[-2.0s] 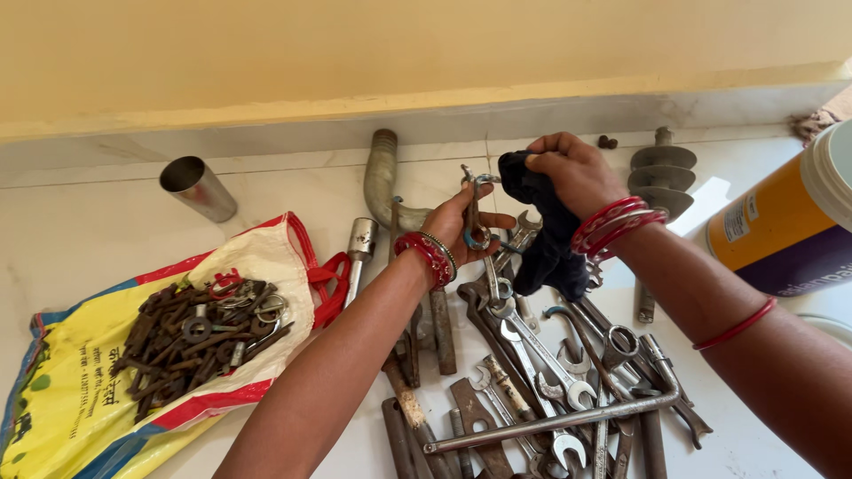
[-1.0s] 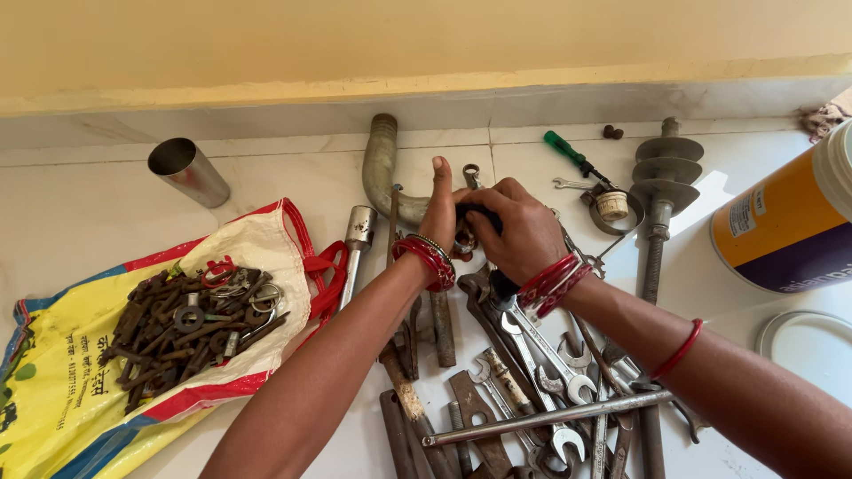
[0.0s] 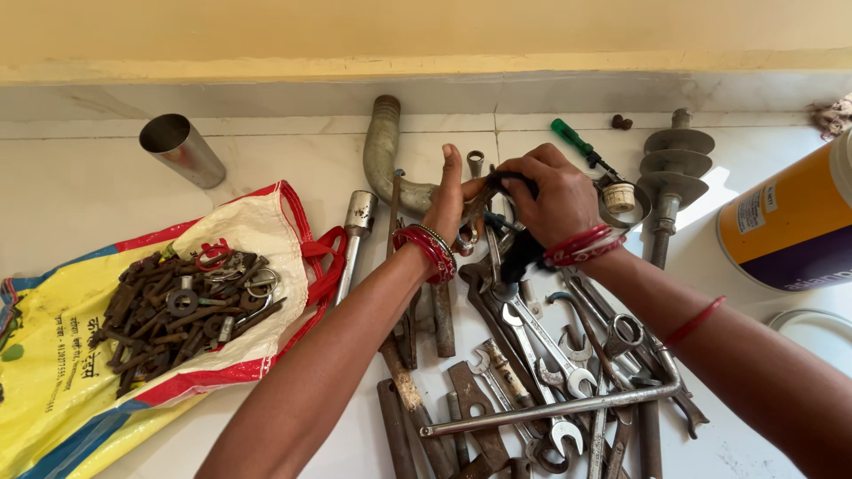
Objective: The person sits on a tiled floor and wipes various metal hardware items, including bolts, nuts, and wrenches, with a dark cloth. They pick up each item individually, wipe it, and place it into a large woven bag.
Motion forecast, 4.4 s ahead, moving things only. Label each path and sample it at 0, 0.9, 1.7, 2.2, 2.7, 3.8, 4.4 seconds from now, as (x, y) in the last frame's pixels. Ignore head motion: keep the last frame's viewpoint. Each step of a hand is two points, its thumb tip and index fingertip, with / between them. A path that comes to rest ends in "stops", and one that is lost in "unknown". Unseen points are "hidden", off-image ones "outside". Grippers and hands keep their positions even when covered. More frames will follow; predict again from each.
dark cloth: (519, 237) (513, 238) (548, 259) (544, 268) (506, 180) (527, 258) (539, 246)
rusty ring-ended metal hardware: (473, 220) (469, 205) (507, 199) (483, 163) (476, 203) (459, 197) (459, 192)
left hand: (441, 149)/(502, 189) (480, 162)/(492, 179) (501, 198)/(502, 200) (480, 152)/(499, 162) (469, 143)/(491, 164) (441, 143)/(446, 180) (462, 159)/(460, 179)
right hand: (503, 177)/(500, 171) (509, 190)/(507, 178) (514, 209)/(535, 210) (548, 157)/(534, 185) (491, 165)/(495, 148) (534, 168)/(505, 182) (531, 177)/(525, 178)

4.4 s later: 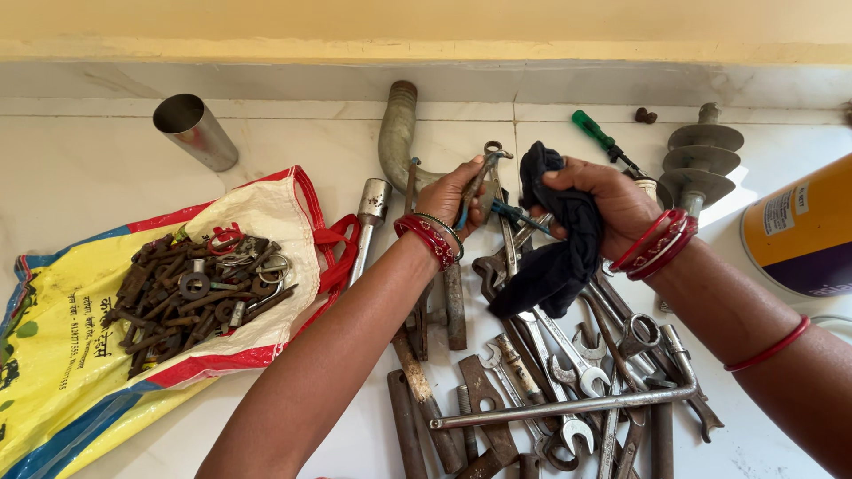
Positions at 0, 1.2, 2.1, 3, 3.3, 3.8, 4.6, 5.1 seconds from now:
dark cloth: (556, 246) (512, 238) (516, 185) (517, 252) (505, 240) (509, 239) (533, 211) (555, 233)
rusty ring-ended metal hardware: (475, 189) (495, 196) (498, 213) (491, 206) (489, 194) (485, 199) (520, 213) (510, 175)
left hand: (480, 155)/(477, 176) (483, 155)/(512, 164) (483, 157)/(516, 169) (481, 160)/(513, 162) (471, 148)/(496, 149) (470, 153)/(491, 157) (522, 221)/(525, 228) (508, 163)/(481, 145)
right hand: (551, 176)/(545, 177) (503, 145)/(505, 137) (507, 173)/(506, 163) (509, 199)/(501, 178) (502, 204)/(496, 189) (499, 221)/(494, 204) (515, 190)/(527, 163) (554, 141)/(562, 173)

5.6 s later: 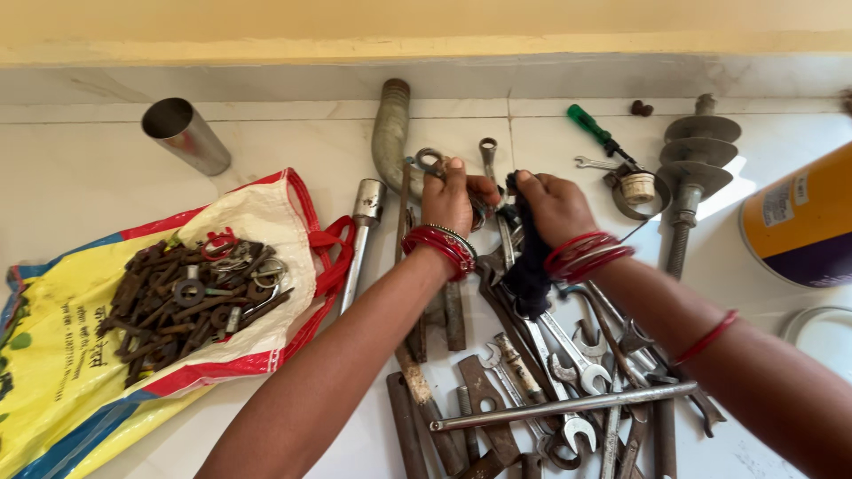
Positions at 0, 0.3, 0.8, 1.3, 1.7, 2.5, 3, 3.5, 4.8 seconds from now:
dark cloth: (528, 259) (566, 270) (540, 226) (538, 230) (568, 239) (471, 216) (422, 208) (572, 241) (647, 277)
rusty ring-ended metal hardware: (455, 177) (454, 171) (492, 186) (522, 192) (481, 188) (399, 179) hidden hidden (190, 298)
left hand: (454, 156)/(469, 172) (467, 166)/(450, 162) (487, 177)/(503, 186) (511, 197)/(513, 184) (477, 167)/(490, 165) (392, 155)/(406, 149) (200, 250)/(191, 236) (369, 199)/(368, 186) (511, 257)/(510, 256)
right hand: (525, 169)/(517, 192) (516, 214)/(526, 214) (553, 127)/(547, 131) (539, 138)/(528, 162) (555, 156)/(551, 159) (456, 220)/(460, 206) (428, 206)/(415, 196) (561, 159)/(559, 159) (614, 235)/(624, 222)

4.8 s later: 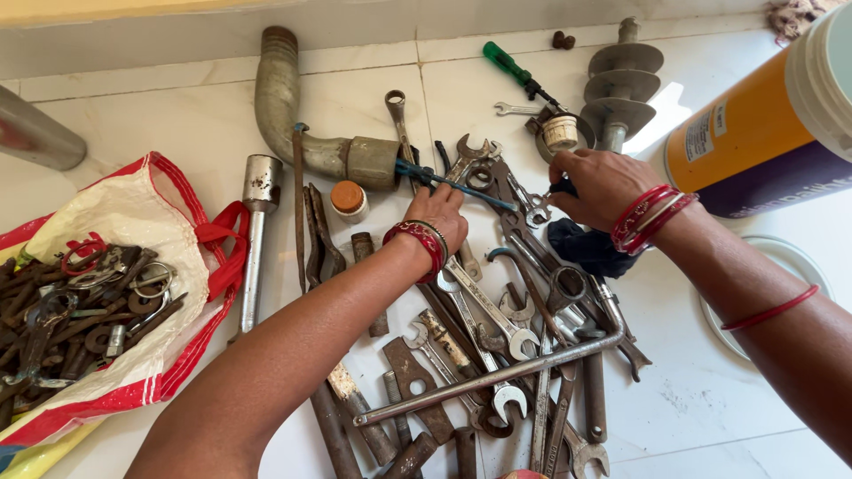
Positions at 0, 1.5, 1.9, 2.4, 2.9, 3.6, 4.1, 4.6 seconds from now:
dark cloth: (588, 242) (501, 209) (427, 213) (416, 189) (439, 230) (432, 203) (445, 238) (475, 214)
metal washers: hidden (402, 145) (403, 165) (400, 147) (395, 125) (377, 153) (400, 164) (423, 175)
left hand: (447, 230)/(448, 228) (381, 110)/(406, 127) (335, 90)/(432, 121) (301, 53)/(390, 96) (425, 134)/(398, 108) (357, 112)/(395, 112) (373, 118)/(416, 114) (396, 148)/(438, 162)
right hand: (552, 199)/(564, 182) (475, 85)/(476, 96) (404, 155)/(402, 138) (390, 130)/(391, 111) (400, 130)/(409, 134) (402, 110)/(413, 100) (381, 100)/(404, 103) (453, 109)/(461, 115)

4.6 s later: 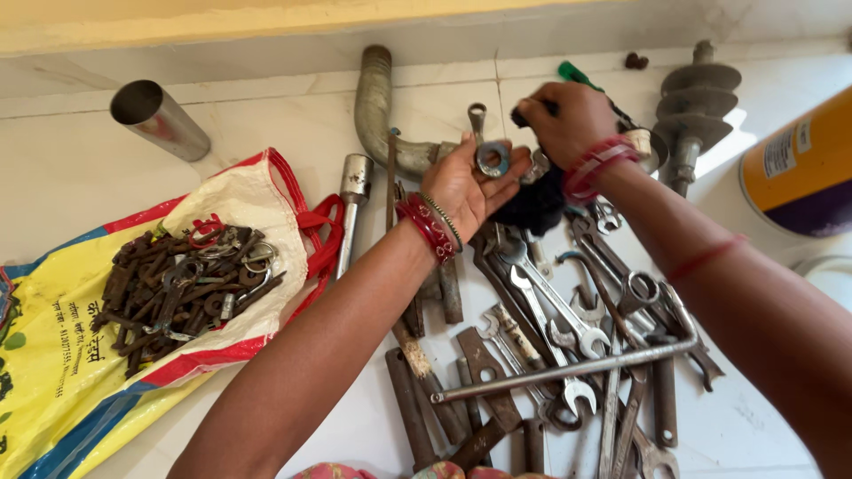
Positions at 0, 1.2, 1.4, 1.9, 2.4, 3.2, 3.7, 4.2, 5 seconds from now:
dark cloth: (537, 197) (474, 197) (525, 211) (651, 228) (625, 205) (546, 222) (533, 199) (519, 209) (521, 229)
small white fitting: hidden hidden hidden hidden hidden (495, 146) (473, 143) (468, 125) (332, 150)
left hand: (471, 136)/(507, 148) (233, 245)/(208, 263) (322, 202)/(293, 217) (523, 244)/(538, 237) (531, 160)/(524, 196) (494, 138)/(480, 190) (472, 128)/(473, 130) (467, 122)/(467, 130) (352, 146)/(336, 140)
right hand: (523, 102)/(528, 109) (439, 181)/(450, 172) (498, 152)/(513, 135) (594, 189)/(610, 167) (581, 126)/(584, 130) (527, 114)/(524, 143) (524, 111)/(505, 135) (473, 145)/(495, 148) (467, 177)/(488, 175)

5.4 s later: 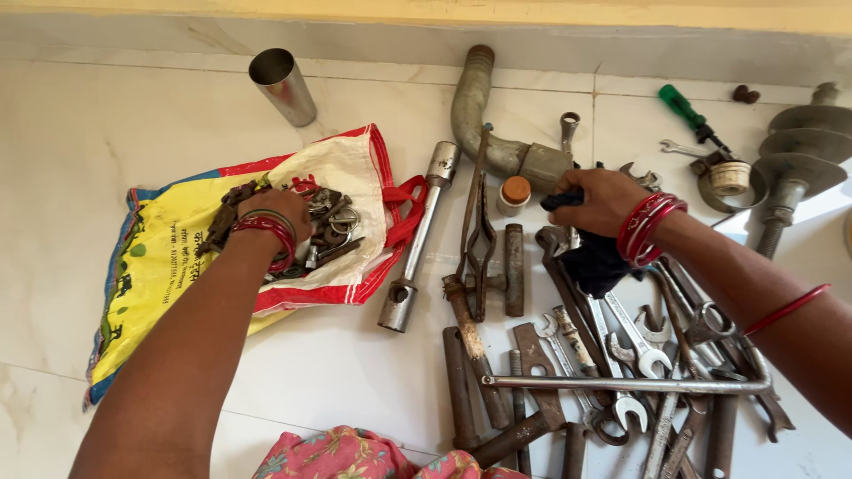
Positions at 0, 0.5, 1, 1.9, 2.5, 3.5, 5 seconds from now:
dark cloth: (596, 255) (753, 236) outside (696, 242) (710, 236) (704, 215) outside
small white fitting: (392, 175) (349, 213) (309, 248) stops
left hand: (311, 228)/(297, 221) (486, 184)/(495, 176) (565, 205)/(585, 205) (687, 215)/(671, 205) (703, 242)/(677, 213) (671, 103)/(668, 115) (664, 183)/(670, 172)
right hand: (552, 218)/(561, 199) (750, 220)/(752, 178) outside (750, 206)/(742, 202) (745, 179)/(736, 209) (744, 220)/(721, 228) outside

